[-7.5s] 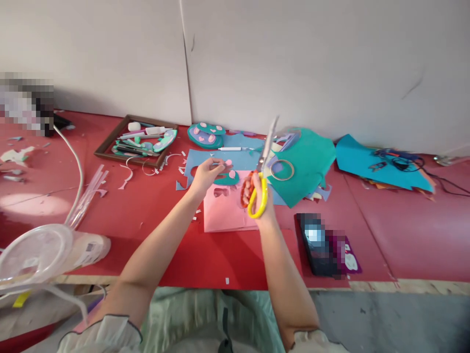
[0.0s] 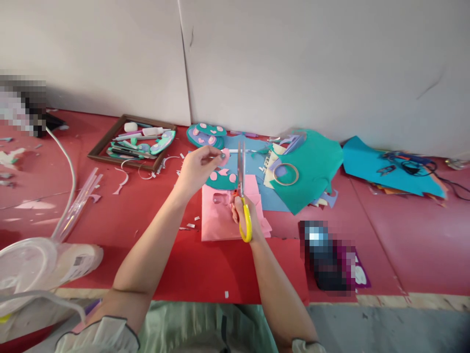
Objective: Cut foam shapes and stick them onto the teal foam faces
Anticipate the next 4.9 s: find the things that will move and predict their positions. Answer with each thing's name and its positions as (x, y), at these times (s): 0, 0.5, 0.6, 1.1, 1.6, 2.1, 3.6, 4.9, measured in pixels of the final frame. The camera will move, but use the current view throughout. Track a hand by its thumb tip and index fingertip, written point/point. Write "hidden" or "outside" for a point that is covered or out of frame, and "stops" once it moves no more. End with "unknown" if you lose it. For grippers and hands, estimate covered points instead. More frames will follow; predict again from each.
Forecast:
scissors with yellow and red handles: hidden (256, 189) (269, 185) (277, 192) stops
teal foam face with pink eyes: (222, 179) (222, 179) (222, 179) (222, 179) (222, 179) (222, 182) (226, 166) (224, 186)
small curved pink foam piece: (226, 155) (226, 155) (226, 156) (228, 158) (223, 164) (213, 176) (216, 163) (227, 181)
left hand: (224, 158)/(221, 159) (224, 156)/(223, 159) (225, 156)/(223, 158) (223, 160)/(222, 162) (218, 168)/(218, 170) (209, 179)/(210, 181) (216, 166)/(215, 168) (220, 176)/(222, 179)

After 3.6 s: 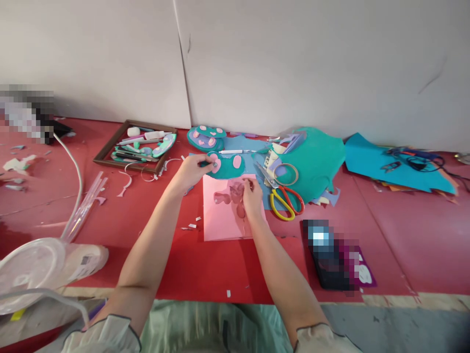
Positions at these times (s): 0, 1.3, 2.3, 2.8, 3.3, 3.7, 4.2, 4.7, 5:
teal foam face with pink eyes: (225, 167) (225, 186) stops
small curved pink foam piece: (216, 164) (227, 182) (225, 190) stops
left hand: (216, 167)/(215, 169) (220, 177)/(223, 180) (212, 190)/(214, 187) (216, 196)/(220, 190) (219, 201)/(224, 194) (220, 202)/(225, 195) (223, 205)/(227, 195) (204, 188)/(203, 184) (207, 192)/(207, 188)
right hand: (247, 181)/(242, 182) (236, 179)/(236, 183) (229, 188)/(231, 192) (228, 189)/(232, 193) (234, 187)/(237, 191) (227, 189)/(232, 195) (228, 191)/(228, 194) (244, 181)/(242, 186) (245, 181)/(240, 186)

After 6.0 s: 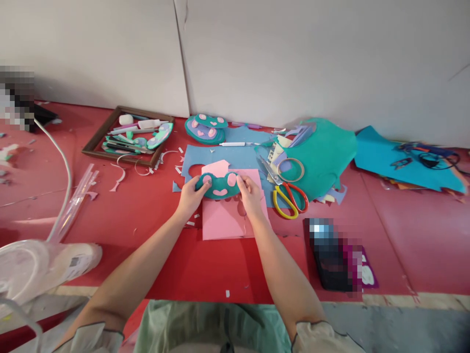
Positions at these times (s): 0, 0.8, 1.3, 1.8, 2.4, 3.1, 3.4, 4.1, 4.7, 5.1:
left hand: (209, 182)/(207, 186) (209, 184)/(208, 190) (207, 182)/(207, 187) (205, 183)/(207, 186) (206, 186)/(202, 170) (203, 184)/(199, 165) (206, 184)/(207, 174) (224, 200)/(215, 178) stops
right hand: (236, 178)/(235, 185) (233, 180)/(234, 189) (228, 182)/(235, 192) (230, 181)/(233, 192) (231, 181)/(234, 187) (231, 183)/(234, 178) (231, 183)/(234, 179) (236, 182)/(232, 180) (212, 171)/(212, 172) (210, 161)/(213, 164)

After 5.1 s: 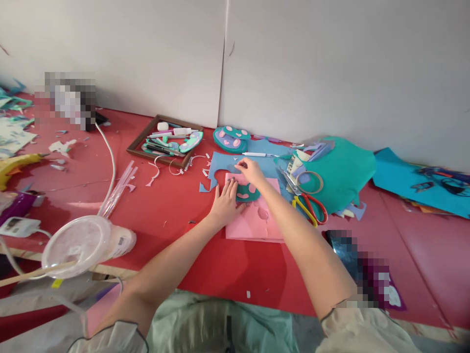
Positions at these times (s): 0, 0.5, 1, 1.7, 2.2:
right hand: (234, 166)/(236, 169) (234, 165)/(230, 164) (239, 161)/(239, 165) (263, 165)/(262, 172) (266, 179)/(266, 189)

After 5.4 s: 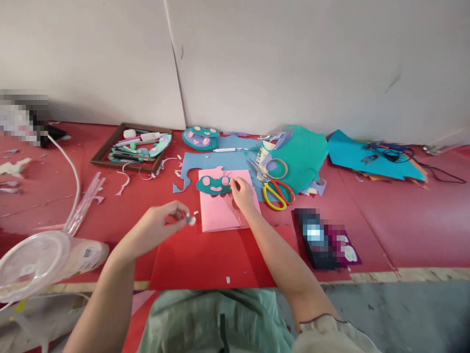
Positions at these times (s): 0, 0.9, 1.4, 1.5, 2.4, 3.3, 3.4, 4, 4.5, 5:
right hand: (232, 180)/(232, 188) (235, 179)/(234, 182) (240, 175)/(234, 182) (234, 177)/(232, 182) (228, 179)/(235, 188) stops

